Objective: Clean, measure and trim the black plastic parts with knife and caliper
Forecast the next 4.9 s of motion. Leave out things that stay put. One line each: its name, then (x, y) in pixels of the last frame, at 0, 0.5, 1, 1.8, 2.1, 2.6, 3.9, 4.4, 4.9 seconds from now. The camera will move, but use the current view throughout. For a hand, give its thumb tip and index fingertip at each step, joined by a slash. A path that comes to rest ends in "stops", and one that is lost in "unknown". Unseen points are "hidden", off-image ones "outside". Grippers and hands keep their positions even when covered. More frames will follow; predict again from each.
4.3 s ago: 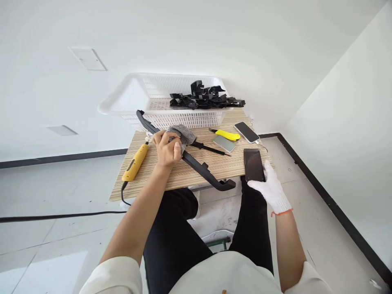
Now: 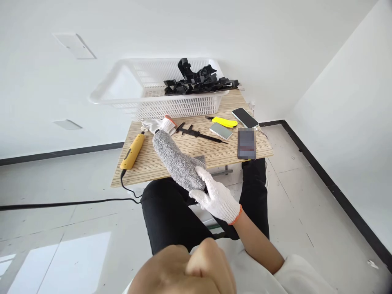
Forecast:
long black plastic trim part: (191, 177) (190, 177) (191, 176) (182, 180) (196, 174) (179, 169) (200, 165) (193, 168) (196, 166)
gray cleaning cloth: (178, 162) (177, 161) (178, 159) (143, 140) (180, 147) (155, 132) (195, 155) (181, 143) (188, 143)
right hand: (192, 193)/(196, 169) (192, 192)/(196, 167) (193, 190)/(197, 166) (216, 222)/(222, 221) (207, 218)/(214, 221) (203, 225)/(212, 222) (209, 201)/(223, 205) (205, 201)/(219, 207) (206, 200)/(216, 207)

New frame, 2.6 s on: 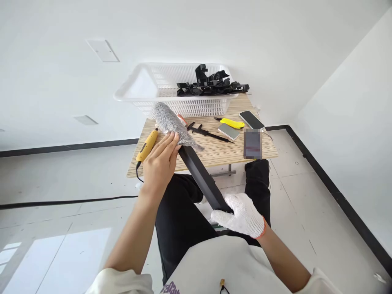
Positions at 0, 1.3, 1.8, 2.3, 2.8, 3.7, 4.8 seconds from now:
long black plastic trim part: (192, 162) (209, 160) (202, 164) (205, 162) (206, 160) (218, 161) (217, 159)
gray cleaning cloth: (173, 127) (205, 151) (193, 140) (198, 140) (186, 123) (203, 129) (199, 124)
left hand: (181, 148)/(183, 134) (212, 181)/(215, 170) (199, 163)/(202, 155) (199, 160)/(198, 152) (199, 134)/(195, 123) (216, 145)/(211, 133) (219, 130)/(208, 123)
right hand: (211, 215)/(219, 214) (216, 195)/(230, 199) (213, 194)/(225, 201) (213, 194)/(222, 202) (219, 206)/(222, 206) (221, 202)/(228, 208) (225, 204)/(236, 209)

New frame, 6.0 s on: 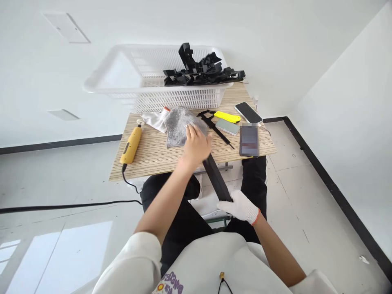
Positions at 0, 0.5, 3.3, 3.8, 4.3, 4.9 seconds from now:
gray cleaning cloth: (181, 126) (194, 149) (219, 174) (221, 172) (219, 171) (201, 131)
left hand: (214, 144)/(199, 133) (223, 170)/(214, 157) (231, 193)/(235, 176) (230, 178)/(228, 161) (224, 167)/(216, 151) (201, 119)/(192, 107)
right hand: (217, 205)/(230, 208) (218, 204)/(228, 208) (227, 183)/(225, 171) unknown

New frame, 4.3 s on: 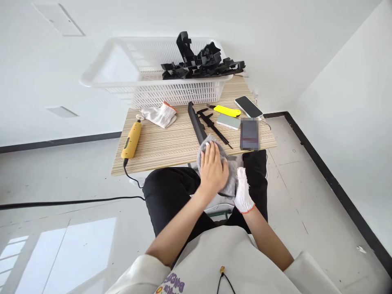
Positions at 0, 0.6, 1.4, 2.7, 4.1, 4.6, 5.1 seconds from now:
long black plastic trim part: (208, 152) (206, 153) (208, 156) (205, 156) (214, 151) (231, 160) (202, 159)
gray cleaning cloth: (220, 166) (202, 127) (205, 136) (205, 136) (218, 148) (221, 151) (209, 167)
black smartphone: (249, 134) (249, 134) (251, 136) (252, 136) (258, 128) stops
left hand: (225, 162)/(217, 147) (202, 115)/(193, 104) (261, 133)/(250, 115) (252, 155)/(240, 138) (217, 149)/(210, 133) (221, 147)/(222, 135) (203, 156)/(200, 153)
right hand: (222, 170)/(223, 167) (221, 189)/(216, 178) (231, 181)/(221, 178) (230, 180)/(219, 179) (249, 171)/(238, 171) (271, 184)/(268, 181) (271, 147)/(267, 141)

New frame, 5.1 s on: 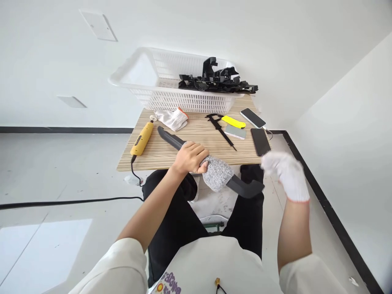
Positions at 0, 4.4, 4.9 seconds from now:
long black plastic trim part: (207, 164) (245, 189) (250, 192)
gray cleaning cloth: (215, 172) (225, 181) (221, 180)
left hand: (209, 161)/(206, 158) (204, 169)/(215, 153) (177, 165)/(190, 150)
right hand: (274, 161)/(270, 155) (327, 206)/(295, 197) (346, 207)/(297, 202)

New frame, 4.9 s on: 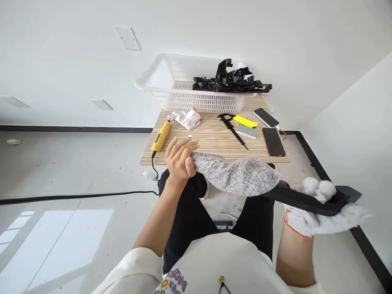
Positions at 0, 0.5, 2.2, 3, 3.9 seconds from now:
long black plastic trim part: (263, 189) (263, 183) (175, 145) (199, 174) (203, 173)
gray cleaning cloth: (236, 175) (235, 178) hidden (205, 175) (200, 168)
left hand: (194, 160)/(205, 147) (203, 154)/(205, 153) unknown
right hand: (370, 207)/(313, 200) (341, 198)/(305, 189) (215, 183)/(217, 164) (224, 202)/(224, 189) (229, 203)/(227, 193)

